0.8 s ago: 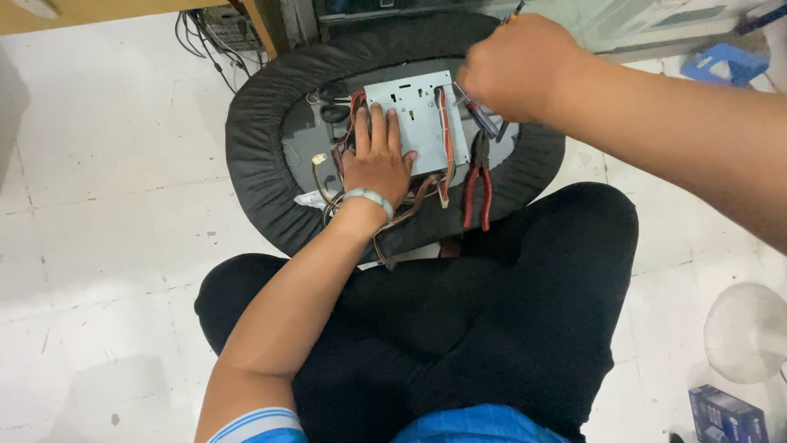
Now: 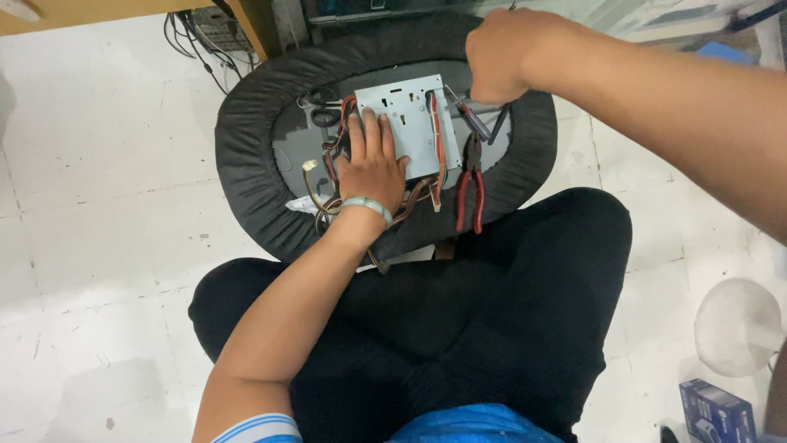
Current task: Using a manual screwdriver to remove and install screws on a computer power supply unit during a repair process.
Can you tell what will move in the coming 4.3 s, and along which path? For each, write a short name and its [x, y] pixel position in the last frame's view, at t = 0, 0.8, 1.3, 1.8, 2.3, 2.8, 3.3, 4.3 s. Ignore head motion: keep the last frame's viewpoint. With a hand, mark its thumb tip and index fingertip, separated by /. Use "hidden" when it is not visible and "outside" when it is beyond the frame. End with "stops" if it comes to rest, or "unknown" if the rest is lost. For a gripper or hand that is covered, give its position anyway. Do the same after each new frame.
yellow-handled screwdriver: [513, 9] [503, 23] [504, 34] [503, 35] [502, 35] [506, 27] [510, 18] [506, 25]
right hand: [489, 81]/[505, 84] [518, 94]/[518, 101] [479, 85]/[479, 115] [498, 82]/[500, 91] [485, 103]/[484, 114] [475, 94]/[469, 83] [467, 92]/[466, 80] [491, 97]/[481, 102]

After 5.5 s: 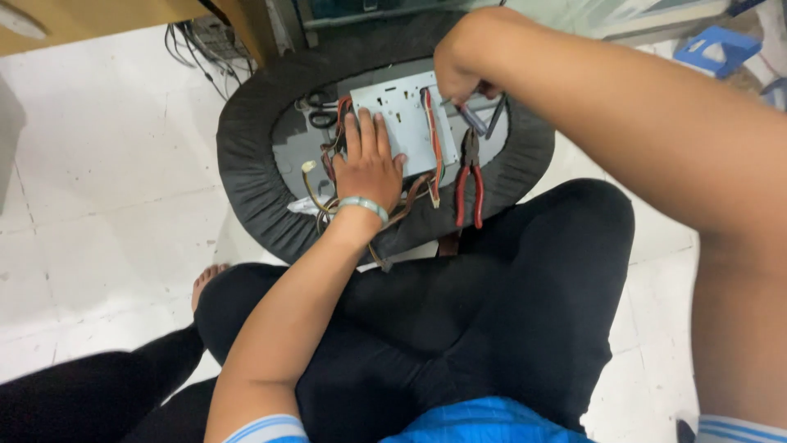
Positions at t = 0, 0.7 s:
right hand: [456, 102]/[484, 100] [489, 93]/[500, 108]

